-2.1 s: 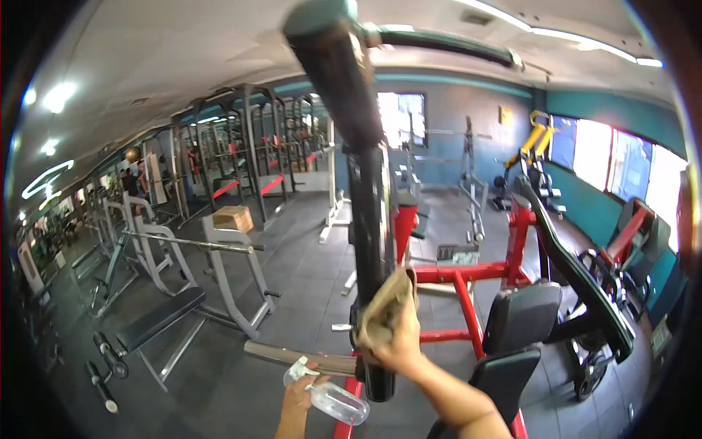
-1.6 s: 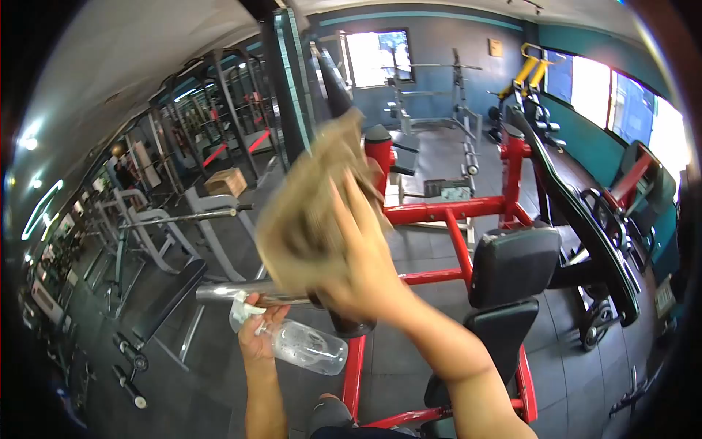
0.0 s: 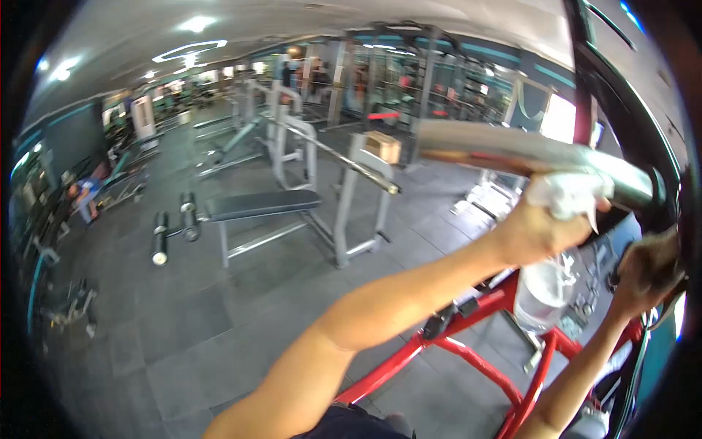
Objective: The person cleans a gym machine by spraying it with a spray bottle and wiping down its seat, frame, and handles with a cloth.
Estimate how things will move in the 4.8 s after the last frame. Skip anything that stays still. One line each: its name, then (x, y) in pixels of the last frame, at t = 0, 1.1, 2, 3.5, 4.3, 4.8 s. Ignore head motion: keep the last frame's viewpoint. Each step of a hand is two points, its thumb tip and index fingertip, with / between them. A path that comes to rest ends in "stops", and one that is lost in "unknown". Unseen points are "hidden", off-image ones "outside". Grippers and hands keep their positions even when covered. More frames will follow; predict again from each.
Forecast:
clear spray bottle with white trigger: (548, 269) (554, 261) (550, 211) hidden hidden hidden
olive cleaning cloth: (658, 261) (607, 222) (540, 294) (573, 246) (575, 251) (563, 258)
black gym machine lever arm with chrome peg: (636, 143) (637, 142) (613, 192) hidden hidden hidden
left hand: (589, 221)/(602, 209) (591, 216)/(600, 178) (592, 140)/(596, 116) unknown
right hand: (663, 269)/(675, 237) (630, 209)/(632, 198) (553, 299)/(546, 288) (561, 226)/(567, 226) (579, 243)/(574, 239) (565, 242)/(557, 240)

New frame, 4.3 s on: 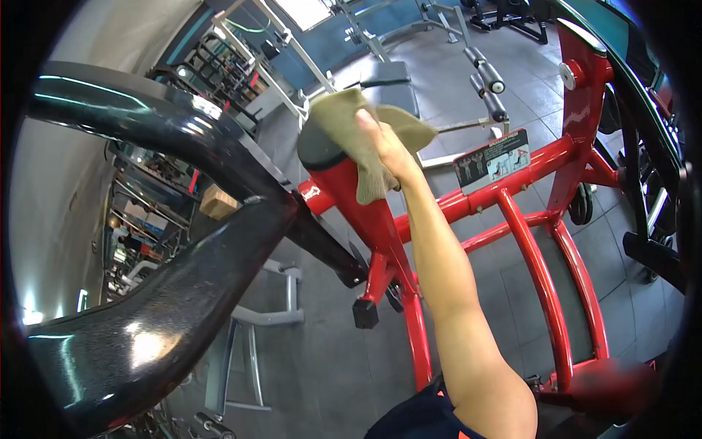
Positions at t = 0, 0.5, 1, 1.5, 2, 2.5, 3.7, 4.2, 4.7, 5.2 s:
olive cleaning cloth: (367, 134) (381, 137) (382, 235) (372, 295) (331, 263) (235, 367) (395, 367) (273, 104) (323, 67) (343, 183)
right hand: (352, 122)/(345, 119) (353, 124)/(343, 134) (398, 210)/(398, 203) (379, 299)/(381, 288) (332, 248)/(333, 230) (223, 391)/(198, 307) (397, 329)/(388, 324) outside outside (311, 155)/(293, 122)

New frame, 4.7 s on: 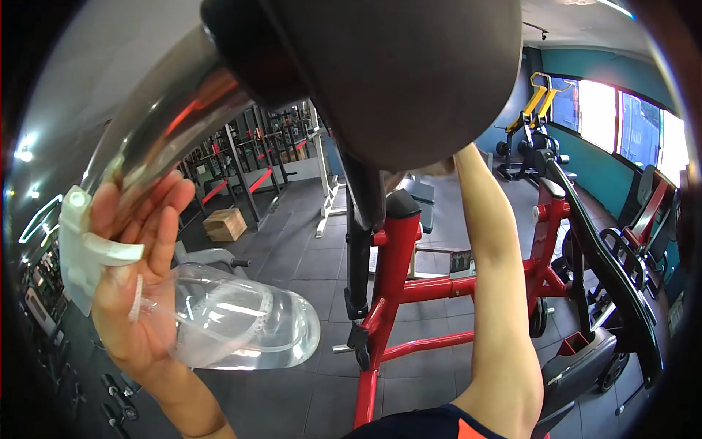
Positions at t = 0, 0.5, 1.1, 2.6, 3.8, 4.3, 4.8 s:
clear spray bottle with white trigger: (214, 315) (215, 325) (219, 322) (224, 354) outside outside hidden
olive cleaning cloth: (417, 172) (394, 234) (407, 219) (374, 302) outside outside outside
black gym machine lever arm with chrome peg: (362, 154) (357, 153) (341, 154) (352, 141) (372, 308) (400, 240) (408, 351)
left hand: (116, 265)/(122, 168) (104, 273)/(111, 179) (112, 262)/(115, 166) (127, 295)/(130, 202) outside outside unknown
right hand: (430, 123)/(433, 125) (386, 212)/(384, 191) (414, 199)/(417, 186) (399, 304)/(389, 288) outside outside (337, 434)/(327, 433)

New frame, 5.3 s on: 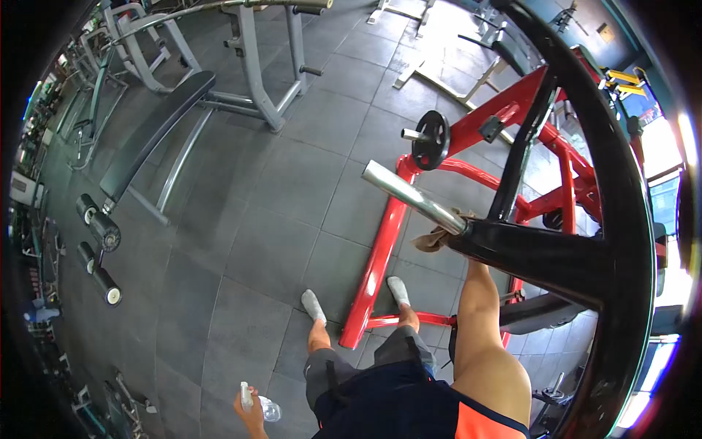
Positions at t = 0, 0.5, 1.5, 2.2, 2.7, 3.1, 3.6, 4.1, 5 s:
clear spray bottle with white trigger: (262, 407) (265, 403) (177, 203) (312, 28) outside outside (424, 14) (466, 32) (484, 18)
olive cleaning cloth: (439, 234) (427, 204) (327, 100) (350, 52) (457, 17) (541, 9) (546, 33) (555, 31) (531, 55)
black gym machine lever arm with chrome peg: (614, 176) (568, 135) stops
left hand: (254, 394)/(245, 386) (252, 388)/(245, 383) (186, 199)/(196, 187) (326, 22)/(334, 26) outside outside (433, 17)/(439, 20) (473, 35)/(477, 40) (482, 23)/(483, 27)
right hand: (481, 221)/(473, 216) (460, 202)/(455, 198) (410, 85)/(370, 76) (358, 57)/(357, 59) (490, 19)/(487, 23) (562, 3)/(564, 9) (541, 36)/(565, 34) (548, 29)/(570, 35) (530, 60)/(555, 59)

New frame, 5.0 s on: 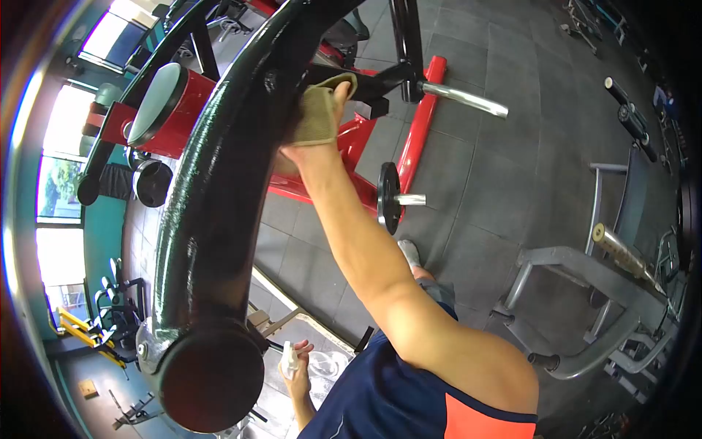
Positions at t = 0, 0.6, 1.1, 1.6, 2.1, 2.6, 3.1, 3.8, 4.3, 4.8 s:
clear spray bottle with white trigger: (296, 364) (291, 370) (284, 386) (278, 355) (301, 330) (305, 324) (307, 329) (311, 324) (317, 326) (323, 334)
olive cleaning cloth: (316, 115) (331, 107) (377, 208) (322, 130) (339, 139) (349, 152) (372, 120) (364, 148) (374, 107) (354, 139)
left hand: (303, 352)/(301, 344) (279, 356)/(274, 344) (272, 370)/(269, 363) (284, 344)/(284, 336) (299, 319)/(297, 313) (312, 314)/(309, 308) (315, 318)/(313, 314) (319, 317)/(315, 310) (322, 315)/(320, 309) (330, 324)/(328, 317)
right hand: (348, 77)/(290, 63) (359, 85)/(314, 59) (454, 244)/(412, 191) (293, 138)/(291, 126) (319, 137)/(327, 132) (326, 160)/(332, 144) (328, 124)/(365, 104) (353, 133)/(357, 137) (356, 108)/(379, 98) (350, 137)/(360, 128)

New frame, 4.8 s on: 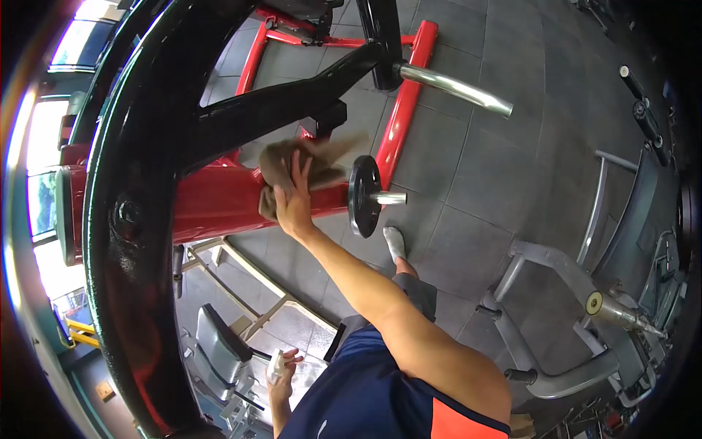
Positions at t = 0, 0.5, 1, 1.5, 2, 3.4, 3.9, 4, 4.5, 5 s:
clear spray bottle with white trigger: (287, 371) (286, 369) (279, 361) (281, 362) (281, 378) (243, 336) (238, 293) (235, 290) (177, 297) (74, 279)
olive cleaning cloth: (298, 170) (349, 126) (256, 196) (310, 190) (209, 242) (162, 375) (129, 366) (101, 394) outside (124, 328)
left hand: (293, 363)/(292, 354) (287, 363)/(287, 355) (281, 354)/(281, 347) (286, 356)/(287, 349) (275, 372)/(271, 359) (235, 335)/(232, 330) (229, 296)/(225, 292) (225, 292)/(222, 286) (179, 299)/(182, 295) (73, 283)/(65, 274)
right hand: (291, 171)/(307, 151) (360, 88)/(340, 89) (235, 227)/(244, 192) (293, 207)/(312, 187) (192, 250)/(192, 228) (137, 341)/(139, 297) (106, 307)/(110, 260) (101, 314)/(103, 265) (172, 426)/(186, 403) (133, 363)/(114, 319)

